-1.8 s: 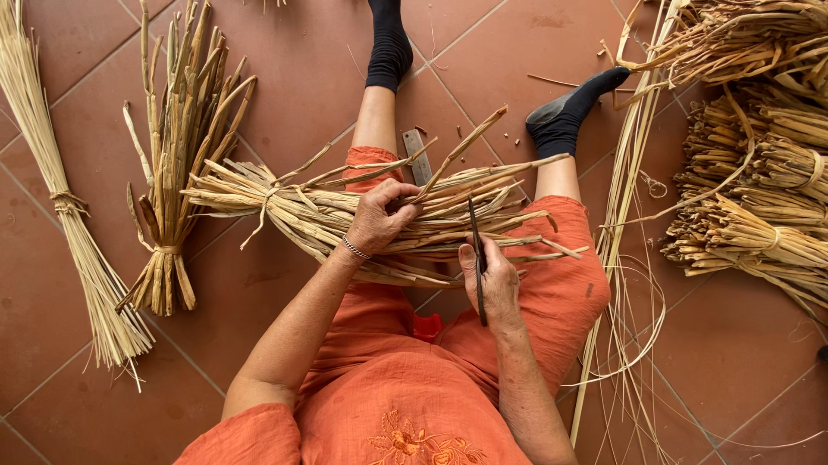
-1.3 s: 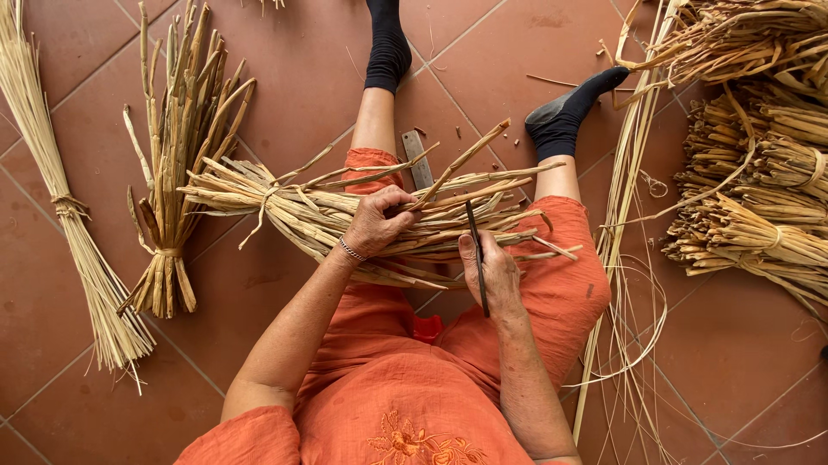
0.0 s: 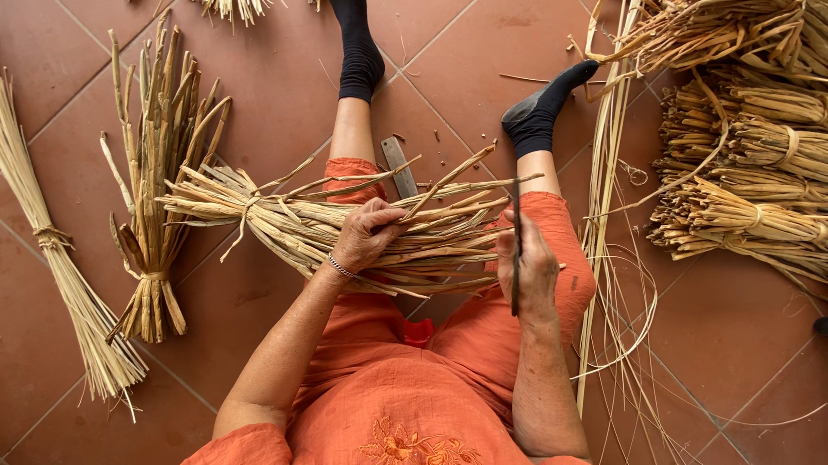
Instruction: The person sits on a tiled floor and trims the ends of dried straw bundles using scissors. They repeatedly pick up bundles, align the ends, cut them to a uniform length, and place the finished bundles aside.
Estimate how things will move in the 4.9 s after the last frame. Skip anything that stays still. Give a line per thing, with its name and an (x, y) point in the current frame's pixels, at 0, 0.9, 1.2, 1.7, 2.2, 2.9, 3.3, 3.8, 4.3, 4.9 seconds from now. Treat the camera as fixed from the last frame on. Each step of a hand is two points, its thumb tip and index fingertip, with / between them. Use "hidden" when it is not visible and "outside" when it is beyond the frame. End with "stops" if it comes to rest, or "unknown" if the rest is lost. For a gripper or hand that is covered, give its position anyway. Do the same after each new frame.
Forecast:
tied bundle of dried straw stalks: (352, 235) (352, 233) (354, 232) (354, 228) (355, 230) (353, 233) (354, 224) (361, 201) (355, 213) (361, 228)
black metal scissors: (516, 243) (516, 238) (434, 255) (453, 247) (443, 237) (461, 231) (475, 219) (540, 234) (479, 267) (438, 258)
left hand: (403, 227)/(406, 213) (400, 237)/(408, 222) (386, 194)/(384, 186) (378, 172)/(380, 163) (396, 191)/(394, 182) (396, 189)/(394, 182) (407, 226)/(400, 157) (374, 221)/(370, 198) (350, 219)/(346, 219) (370, 242)/(352, 222)
right hand: (505, 235)/(510, 214) (506, 232)/(490, 223) (424, 249)/(425, 259) (434, 232)/(444, 230) (421, 246)/(450, 219) (446, 218)/(455, 219) (457, 210)/(465, 214) (551, 224)/(523, 212) (478, 269)/(458, 250) (414, 257)/(436, 231)

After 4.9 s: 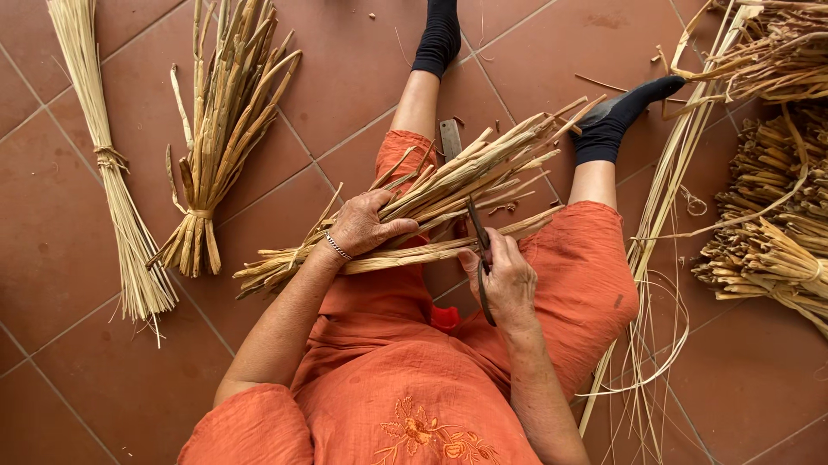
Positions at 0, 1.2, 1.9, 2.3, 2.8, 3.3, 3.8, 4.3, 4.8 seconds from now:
tied bundle of dried straw stalks: (408, 211) (412, 215) (412, 235) (412, 231) (413, 231) (413, 231) (414, 231) (411, 233) (387, 215)
black metal scissors: (483, 256) (527, 250) (596, 223) (597, 234) (561, 250) (557, 244) (570, 242) (586, 229) (629, 267)
left hand: (415, 226)/(399, 203) (405, 236)/(380, 219) (403, 265)/(395, 229) (402, 238)/(391, 217) (400, 234)/(390, 217) (399, 240)/(390, 223) (400, 238)/(391, 221) (397, 241)/(387, 225) (384, 201)/(381, 198)
right hand: (460, 250)/(485, 228) (519, 240)/(519, 240) (609, 214)/(572, 202) (614, 230)/(575, 218) (564, 240)/(541, 232) (549, 226)/(553, 232) (571, 229)/(552, 232) (600, 216)/(565, 216) (660, 266)/(613, 239)

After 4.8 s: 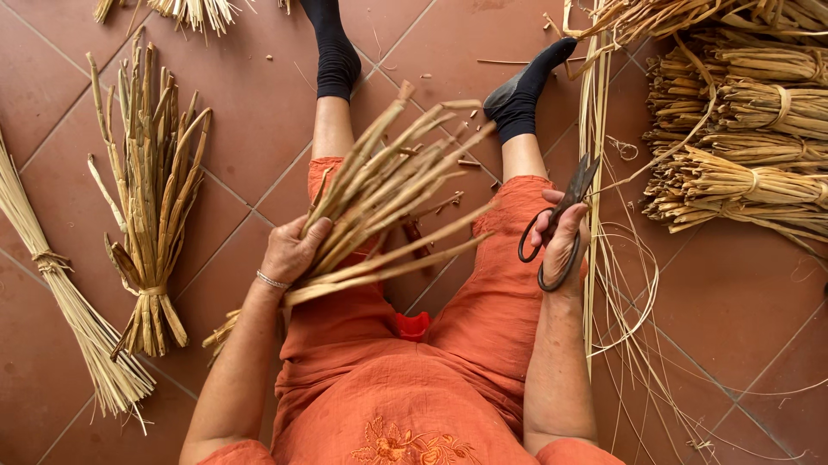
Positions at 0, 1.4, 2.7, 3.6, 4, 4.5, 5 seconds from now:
tied bundle of dried straw stalks: (334, 235) (340, 224) (338, 202) (328, 227) (329, 227) (334, 236) (336, 235)
black metal scissors: (564, 220) (465, 236) (490, 234) (445, 261) (469, 267) (434, 258) (446, 251)
left hand: (325, 223)/(324, 221) (325, 211)/(330, 210) (327, 216)/(317, 189) (317, 204)/(320, 216) (319, 209)/(316, 215) (326, 216)/(320, 221) (328, 217)/(321, 220)
right hand: (586, 211)/(545, 197) (448, 236)/(463, 209) (491, 233)/(468, 211) (430, 248)/(427, 258) (489, 260)/(445, 250) (450, 236)/(412, 246) (460, 233)/(428, 249)

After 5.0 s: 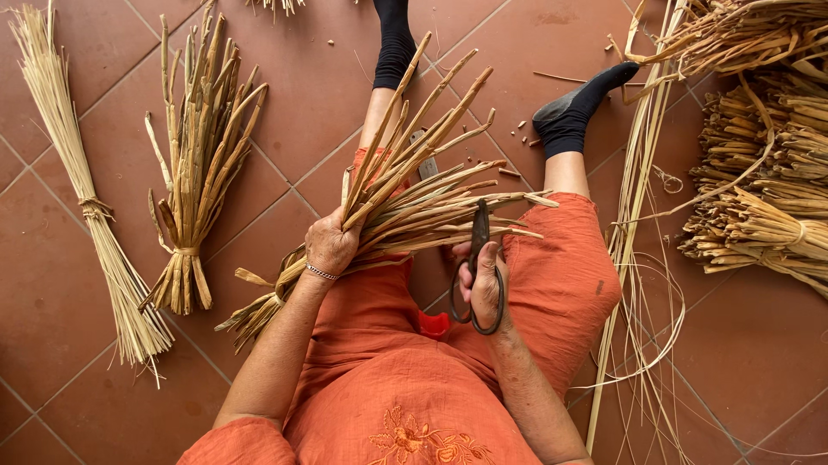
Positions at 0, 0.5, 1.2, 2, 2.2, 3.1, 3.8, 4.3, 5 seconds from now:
tied bundle of dried straw stalks: (370, 229) (369, 228) (365, 230) (365, 232) (360, 230) (353, 220) (349, 219) (353, 223) (361, 224)
black metal scissors: (479, 261) (484, 251) (501, 247) (506, 238) (523, 241) (454, 261) (519, 261) (533, 236) (540, 247)
left hand: (366, 210)/(357, 211) (368, 217)/(358, 217) (362, 214)/(355, 212) (353, 218)/(353, 216) (351, 209)/(349, 209) (350, 184)/(358, 203) (345, 183)/(354, 205) (351, 192)/(355, 209) (360, 199)/(359, 213)
right hand: (496, 246)/(459, 256) (465, 239)/(483, 225) (497, 238)/(483, 239) (501, 225)/(494, 239) (539, 230)/(507, 233) (439, 251)/(455, 235) (515, 253)/(503, 244) (519, 222)/(543, 214) (561, 233)/(520, 233)

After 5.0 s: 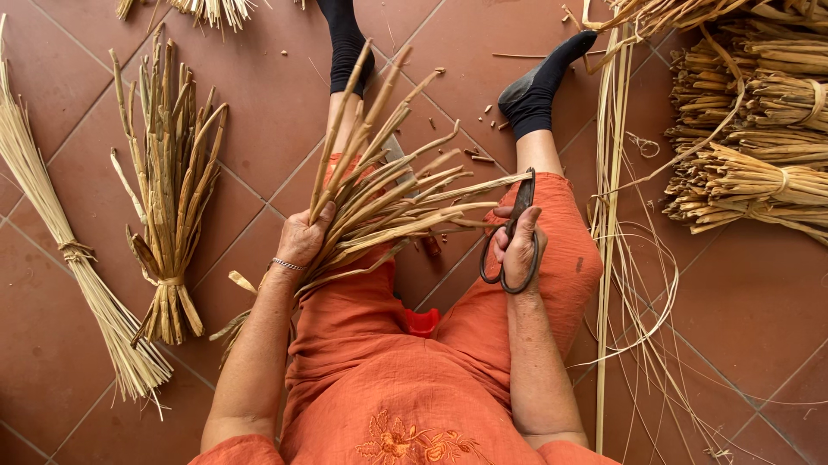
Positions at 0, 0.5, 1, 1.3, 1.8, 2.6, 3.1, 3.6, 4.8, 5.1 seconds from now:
tied bundle of dried straw stalks: (339, 227) (338, 229) (334, 232) (332, 236) (333, 238) (327, 219) (329, 220) (325, 214) (337, 220) (327, 213)
black metal scissors: (517, 226) (530, 233) (549, 231) (524, 233) (525, 235) (496, 248) (497, 240) (510, 237) (439, 230) (449, 233)
left hand: (333, 202)/(336, 216) (332, 209)/(332, 215) (325, 208)/(326, 213) (320, 213)/(324, 219) (324, 214)/(327, 223) (313, 191)/(323, 216) (315, 194)/(327, 215) (310, 190)/(324, 213) (329, 191)/(336, 200) (316, 185)/(328, 191)
right hand: (535, 209)/(497, 215) (523, 223)/(517, 208) (557, 215)/(527, 218) (516, 219)/(509, 214) (518, 222)/(508, 216) (493, 232)/(480, 226) (487, 224)/(488, 217) (518, 219)/(491, 224) (432, 207)/(426, 231) (444, 216)/(432, 232)

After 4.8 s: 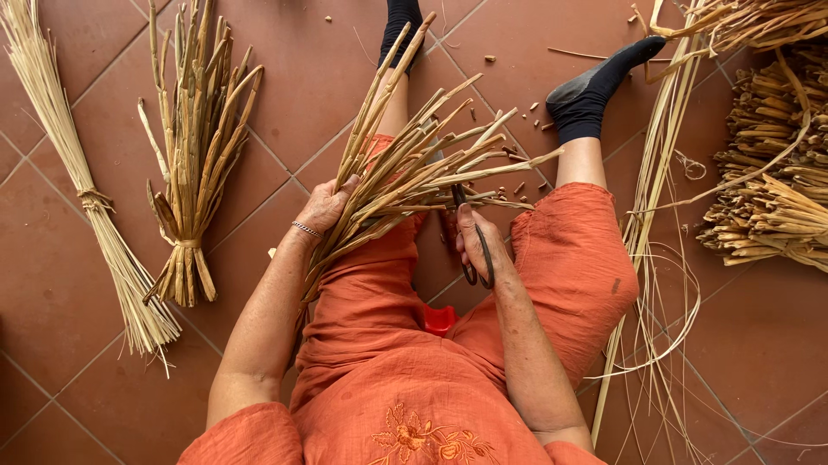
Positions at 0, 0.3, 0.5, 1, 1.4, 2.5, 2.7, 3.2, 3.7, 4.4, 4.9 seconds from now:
tied bundle of dried straw stalks: (362, 204) (354, 196) (353, 194) (337, 193) (336, 191) (357, 196) (360, 194) (335, 202) (297, 173) (243, 136) (182, 124)
black metal scissors: (467, 230) (478, 235) (486, 258) (489, 269) (491, 260) (486, 228) (485, 225) (524, 218) (513, 213) (508, 209) hidden
left hand: (358, 175)/(363, 183) (346, 167)/(356, 173) (348, 174)/(344, 174) (344, 262)/(304, 182) (342, 255)/(324, 201) (343, 247)/(343, 207) (344, 248)/(342, 207) (311, 250)/(295, 197) (287, 224)/(258, 191) (264, 244)/(218, 201) (206, 233)/(159, 180)
right hand: (466, 207)/(452, 228) (477, 217)/(459, 230) (485, 240)/(468, 245) (496, 249)/(469, 258) (501, 239)/(472, 247) (487, 199)/(465, 213) (483, 195)/(463, 212) (538, 180)/(505, 199) (513, 174)/(495, 197) (499, 180)/(496, 203) unknown

